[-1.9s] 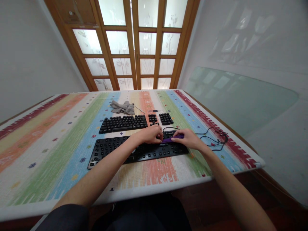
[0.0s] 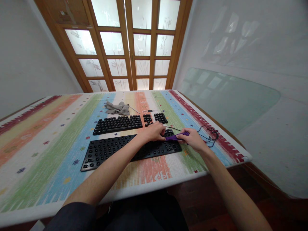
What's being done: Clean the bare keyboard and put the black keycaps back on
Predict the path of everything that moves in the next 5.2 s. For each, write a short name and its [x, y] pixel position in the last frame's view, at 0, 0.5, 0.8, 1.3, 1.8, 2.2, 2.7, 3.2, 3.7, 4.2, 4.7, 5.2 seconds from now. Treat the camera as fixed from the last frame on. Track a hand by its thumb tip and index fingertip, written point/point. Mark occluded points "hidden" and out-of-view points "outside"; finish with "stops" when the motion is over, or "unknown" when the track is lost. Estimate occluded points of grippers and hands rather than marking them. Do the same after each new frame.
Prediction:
purple cleaning cloth: [174, 137] [180, 136] [180, 137] [182, 137] [181, 137] [181, 137] [182, 136] [174, 128] [120, 140] [92, 155] [90, 157] [91, 157]
left hand: [165, 140]/[162, 136] [171, 139]/[168, 134] [170, 138]/[172, 133] [172, 138]/[173, 139] [173, 139]/[174, 138] [174, 139]/[174, 139] [174, 139]/[174, 138] [164, 131]/[164, 132] [110, 142]/[111, 142] [81, 159]/[86, 159] [82, 161]/[88, 158] [85, 161]/[88, 161]
right hand: [176, 136]/[181, 137] [181, 134]/[189, 136] [181, 134]/[189, 136] [183, 133]/[190, 136] [183, 132]/[190, 136] [184, 132]/[190, 136] [182, 131]/[190, 135] [177, 125]/[183, 127] [127, 141]/[132, 140] [103, 155]/[100, 157] [95, 158]/[94, 157] [95, 157]/[96, 157]

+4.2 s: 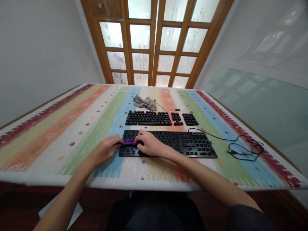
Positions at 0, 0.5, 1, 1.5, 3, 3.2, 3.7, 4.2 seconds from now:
purple cleaning cloth: [129, 142] [126, 144] [127, 145] [125, 145] [124, 144] [121, 143] [119, 144] [118, 145]
left hand: [121, 144]/[124, 145] [121, 146]/[125, 145] [124, 147]/[125, 148] [121, 146]/[123, 144] [115, 146]/[118, 147] [114, 143]/[115, 141] [112, 141]/[114, 141] [110, 143]/[115, 143]
right hand: [138, 145]/[135, 146] [131, 146]/[128, 145] [131, 145]/[130, 145] [130, 147]/[131, 146] [131, 147]/[130, 148] [128, 147]/[126, 146] [126, 145]/[124, 145] [128, 146]/[128, 147]

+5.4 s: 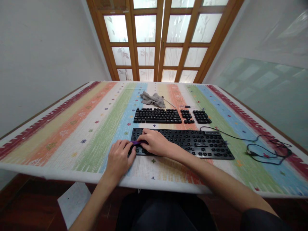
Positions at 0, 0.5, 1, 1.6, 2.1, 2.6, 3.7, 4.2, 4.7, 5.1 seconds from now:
purple cleaning cloth: [136, 143] [138, 142] [141, 143] [142, 143] [142, 143] [141, 143] [143, 143] [143, 143] [145, 144] [146, 144]
left hand: [134, 148]/[135, 146] [134, 148]/[136, 146] [134, 149]/[138, 145] [135, 147]/[138, 146] [135, 143]/[139, 142] [131, 144]/[138, 145] [143, 152]/[141, 145] [149, 154]/[144, 148] [148, 153]/[144, 145] [148, 152]/[145, 145]
right hand: [141, 143]/[138, 143] [145, 143]/[142, 143] [147, 144]/[144, 144] [148, 144]/[145, 144] [148, 145]/[145, 144] [149, 145]/[146, 144] [150, 144]/[147, 144] [151, 145]/[148, 144] stops

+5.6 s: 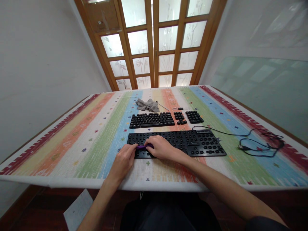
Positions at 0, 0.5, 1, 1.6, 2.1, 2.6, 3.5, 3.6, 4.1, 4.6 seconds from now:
purple cleaning cloth: [141, 147] [142, 147] [143, 147] [146, 146] [153, 146] [162, 146] [175, 145] [177, 145] [185, 145] [186, 145]
left hand: [134, 150]/[139, 146] [147, 159]/[140, 146] [145, 158]/[142, 148] [144, 158]/[145, 148] [151, 158]/[152, 149] [159, 158]/[161, 149] [172, 159]/[173, 149] [174, 160]/[175, 149] [181, 159]/[182, 149] [183, 155]/[182, 148]
right hand: [147, 148]/[144, 148] [148, 147]/[145, 147] [150, 148]/[147, 147] [155, 147]/[150, 147] [162, 147]/[158, 147] [172, 146]/[167, 146] [185, 145]/[180, 145] [186, 145]/[182, 145] [194, 145]/[190, 146] [194, 145]/[190, 145]

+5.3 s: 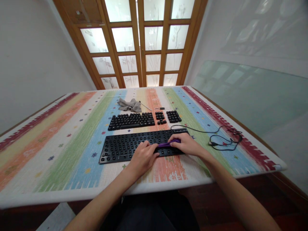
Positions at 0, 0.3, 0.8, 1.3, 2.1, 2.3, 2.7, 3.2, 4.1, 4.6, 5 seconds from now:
purple cleaning cloth: [165, 144] [165, 144] [172, 144] [177, 143] [183, 141] [186, 140] [186, 140] [189, 140] [196, 140] [199, 140] [199, 134]
left hand: [157, 153]/[158, 148] [157, 153]/[158, 148] [155, 155]/[166, 148] [165, 152]/[170, 148] [173, 144]/[178, 146] [177, 144]/[179, 144] [178, 142]/[179, 145] [179, 141]/[178, 141] [188, 141]/[184, 140] [190, 140]/[188, 140] [194, 137]/[195, 136]
right hand: [171, 144]/[168, 144] [172, 144]/[168, 144] [180, 142]/[176, 143] [184, 142]/[180, 143] [189, 141]/[185, 141] [192, 141]/[188, 141] [193, 141]/[189, 140] [195, 139]/[190, 139] [202, 137]/[203, 137] [204, 137]/[205, 137] [204, 130]/[202, 129]

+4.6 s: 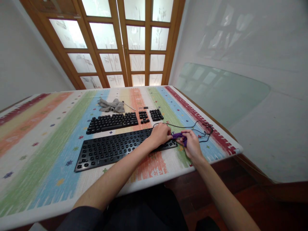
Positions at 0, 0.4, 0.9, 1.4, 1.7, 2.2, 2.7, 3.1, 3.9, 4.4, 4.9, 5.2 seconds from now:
purple cleaning cloth: [179, 135] [177, 130] [158, 127] [118, 141] [87, 155] [82, 163] [82, 162] [83, 163] [88, 162] [93, 161] [95, 161] [102, 159]
left hand: [171, 137]/[169, 137] [173, 133]/[175, 132] [156, 134]/[156, 130] [107, 145]/[112, 142] [78, 158]/[83, 154] [72, 165]/[77, 162] [75, 169]/[79, 165] [75, 170]/[82, 165] [79, 169]/[84, 165] [80, 170]/[90, 163] [80, 170]/[93, 163] [84, 169]/[99, 161]
right hand: [182, 133]/[183, 132] [180, 126]/[179, 125] [165, 128]/[161, 127] [129, 143]/[126, 144] [98, 159]/[92, 150] [88, 164]/[94, 162] [89, 162]/[93, 161] [90, 162]/[94, 161] [94, 162]/[99, 161] [99, 160]/[103, 159] [102, 160]/[106, 159] [108, 158]/[112, 158]

